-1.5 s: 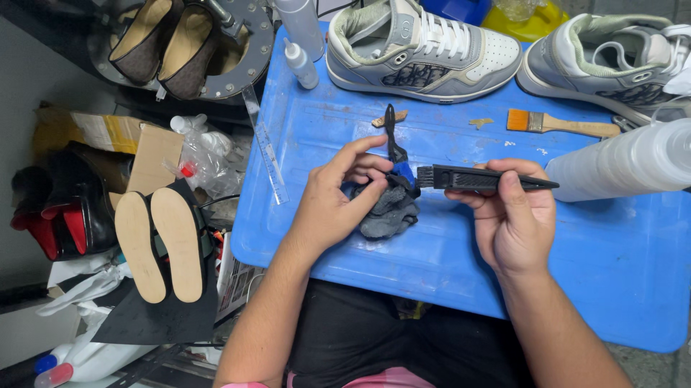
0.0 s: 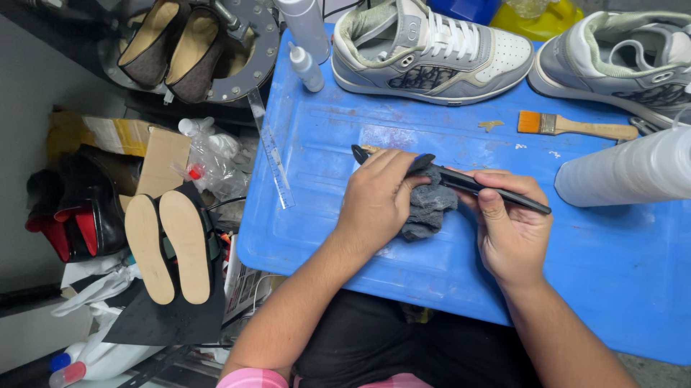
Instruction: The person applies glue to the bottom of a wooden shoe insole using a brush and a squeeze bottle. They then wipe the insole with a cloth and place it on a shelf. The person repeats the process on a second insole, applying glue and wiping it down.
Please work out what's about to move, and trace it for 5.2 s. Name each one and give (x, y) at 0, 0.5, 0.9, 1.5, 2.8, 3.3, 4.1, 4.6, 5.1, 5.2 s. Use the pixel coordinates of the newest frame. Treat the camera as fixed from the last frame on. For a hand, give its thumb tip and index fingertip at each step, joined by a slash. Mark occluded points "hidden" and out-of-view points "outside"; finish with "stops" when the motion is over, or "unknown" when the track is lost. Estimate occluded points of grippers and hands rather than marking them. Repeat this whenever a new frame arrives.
black glue brush: (480, 189) (511, 204) (597, 207) (578, 262) outside outside (524, 305) (553, 301) (607, 284) (603, 282)
gray and blue cloth: (423, 203) (371, 177) (267, 140) (304, 141) (306, 128) stops
dark gray insole: hidden hidden outside outside outside outside (440, 241) (421, 206) (439, 192) (444, 193)
left hand: (419, 178)/(426, 160) (351, 176)/(371, 147) (270, 154)/(252, 123) (283, 160)/(290, 119) (474, 234)/(468, 240) (474, 232)/(470, 242) (400, 192)/(439, 195) (398, 173)/(391, 139) (478, 261)/(467, 185) (482, 262)/(463, 181)
right hand: (483, 192)/(481, 181) (502, 220)/(503, 204) (631, 227)/(618, 206) (610, 265)/(591, 253) (686, 208)/outside outside (483, 301)/(482, 279) (511, 298)/(512, 258) (588, 259)/(567, 242) (588, 256)/(566, 240)

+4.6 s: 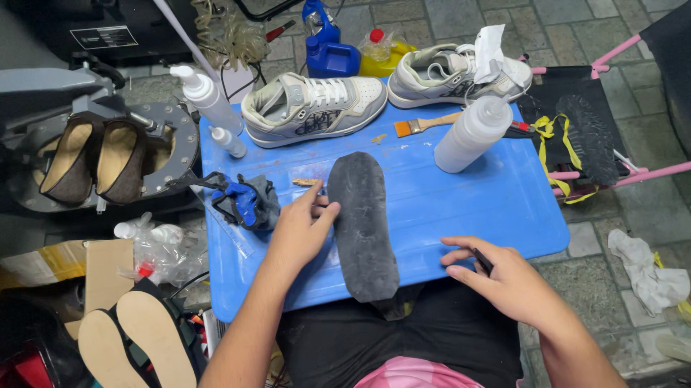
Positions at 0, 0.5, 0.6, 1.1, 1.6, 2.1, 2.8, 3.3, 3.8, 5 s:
black glue brush: (483, 262) (516, 234) (514, 234) (514, 235) (477, 237) (458, 227) (445, 227) (412, 220) (433, 196) (408, 148)
gray and blue cloth: (246, 202) (246, 202) (246, 202) (246, 202) (246, 202) (246, 202) (263, 204) (323, 209) (389, 197) (370, 169)
dark gray insole: (362, 226) (366, 210) (370, 209) (370, 209) (370, 209) (364, 213) (359, 220) stops
left hand: (334, 207)/(320, 182) (420, 253)/(387, 197) (424, 253)/(385, 196) (424, 249)/(376, 194) (309, 201)/(295, 182) (425, 254)/(378, 193) (274, 213)/(242, 179) (301, 212)/(299, 191) (336, 209)/(330, 190) (397, 280)/(332, 244)
right hand: (454, 272)/(444, 241) (495, 221)/(479, 214) (495, 219)/(478, 212) (502, 217)/(481, 212) (451, 227)/(434, 223) (431, 217)/(417, 209) (418, 220)/(405, 209) (384, 231)/(375, 174) (398, 198)/(396, 161) (374, 195)/(355, 155)

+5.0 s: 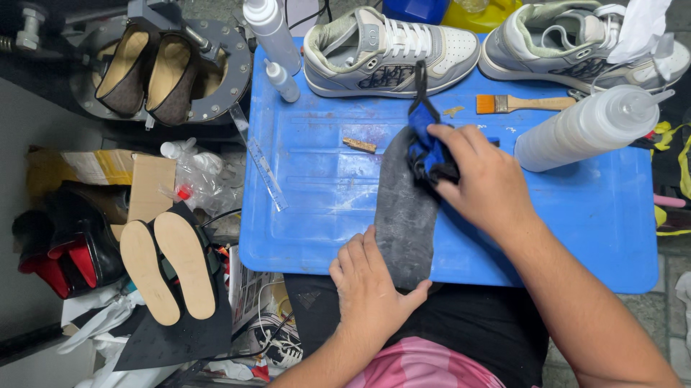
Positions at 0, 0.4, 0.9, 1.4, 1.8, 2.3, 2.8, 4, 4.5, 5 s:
black glue brush: (492, 144) hidden hidden hidden hidden hidden hidden (481, 177) (473, 192) hidden
gray and blue cloth: (432, 153) (410, 159) (401, 169) (379, 193) (460, 124) (467, 155) (362, 243) (420, 177) (417, 198) (379, 253)
dark gray insole: (407, 210) (411, 210) (415, 209) (414, 201) (403, 211) (402, 204) (401, 195) (390, 206) (390, 202) (401, 196)
left hand: (427, 285)/(367, 227) (420, 286)/(368, 226) (441, 262)/(369, 205) (412, 271)/(356, 203) (405, 275)/(350, 210) (409, 266)/(350, 205) (394, 287)/(326, 212) (390, 289)/(325, 202) (386, 289)/(332, 200) (364, 272)/(340, 202)
right hand: (431, 188)/(424, 137) (414, 186)/(416, 143) (412, 194)/(412, 151) (393, 215)/(390, 170) (456, 153)/(467, 108) (460, 183)/(469, 143) (380, 273)/(363, 230) (423, 212)/(419, 172) (422, 235)/(419, 198) (398, 285)/(379, 245)

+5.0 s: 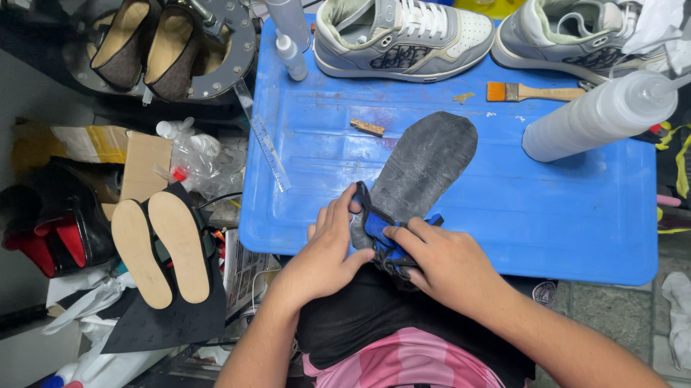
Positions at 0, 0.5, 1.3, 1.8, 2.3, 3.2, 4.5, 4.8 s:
gray and blue cloth: (389, 237) (469, 149) (393, 174) (383, 187) (485, 124) (422, 180) (403, 180) (511, 192)
dark gray insole: (415, 180) (412, 184) (414, 176) (420, 188) (412, 203) (380, 189) (386, 180) (410, 170)
left hand: (371, 257)/(350, 185) (374, 248)/(357, 194) (410, 250)/(352, 185) (398, 262)/(351, 186) (390, 269)/(340, 193) (382, 260)/(318, 192) (357, 231)/(330, 186) (425, 221)/(419, 158)
right hand: (406, 270)/(389, 229) (470, 174)/(474, 141) (406, 195)/(398, 162) (404, 200)/(401, 165) (486, 140)/(497, 106) (420, 192)/(430, 158) (405, 199)/(409, 159) (497, 200)/(524, 163)

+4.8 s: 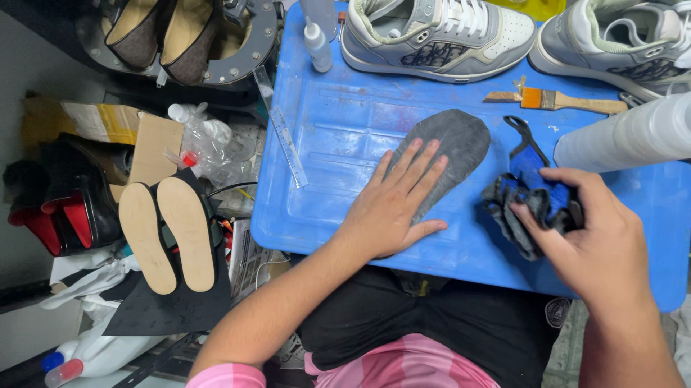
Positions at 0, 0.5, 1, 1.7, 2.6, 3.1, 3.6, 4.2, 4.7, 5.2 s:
black glue brush: hidden hidden outside hidden outside (615, 267) (646, 269) hidden hidden (554, 209)
gray and blue cloth: (529, 203) (540, 231) (551, 233) (551, 233) (551, 233) (544, 251) (580, 243) (416, 224) (441, 213) (506, 202)
dark gray insole: (426, 175) (409, 177) (412, 175) (379, 161) (364, 173) stops
dark gray insole: hidden hidden outside hidden (539, 303) (439, 246) (442, 233) (472, 214) (454, 224) (449, 223)
left hand: (439, 228)/(437, 163) (442, 216)/(448, 153) (438, 206)/(448, 147) (414, 189)/(432, 140) (525, 340)/(542, 278) (416, 258)/(412, 199) (420, 292)/(412, 186) (417, 296)/(384, 200) (416, 295)/(386, 198) (421, 291)/(385, 196)
right hand: (517, 211)/(548, 175) (545, 282)/(562, 210) outside outside outside/(674, 281) (571, 265)/(580, 232) (582, 264)/(611, 232) (422, 258)/(421, 216) (446, 249)/(451, 206) (524, 201)/(526, 184)

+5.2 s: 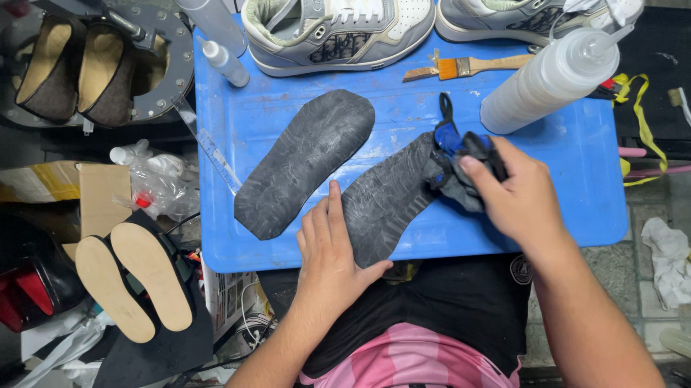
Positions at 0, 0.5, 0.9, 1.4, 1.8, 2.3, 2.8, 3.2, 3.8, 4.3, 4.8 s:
black glue brush: (496, 164) (505, 214) (502, 243) (501, 223) (500, 206) hidden hidden hidden hidden hidden hidden
gray and blue cloth: (459, 167) (464, 195) (463, 193) (473, 175) (439, 203) (425, 185) (419, 205) (373, 213) (353, 224) (387, 240) (396, 273)
dark gray insole: (394, 197) (370, 199) (370, 199) (370, 199) (385, 199) (390, 201) (396, 203) (396, 192) (392, 195) (387, 200) (390, 202)
left hand: (389, 269)/(331, 184) (467, 259)/(441, 190) (429, 206)/(423, 177) (436, 207)/(428, 167) (381, 245)/(350, 178) (378, 274)/(337, 188) (375, 277)/(336, 187) (355, 276)/(306, 193) (352, 277)/(288, 195) (352, 275)/(309, 197) (349, 276)/(314, 199)
right hand: (465, 162)/(467, 145) (489, 184)/(476, 176) (486, 196)/(469, 168) (474, 208)/(497, 166) (454, 204)/(464, 175) (430, 205)/(434, 170) (435, 218)/(432, 188) (384, 228)/(377, 202) (368, 239)/(359, 214) (407, 253)/(393, 230) (420, 287)/(411, 258)

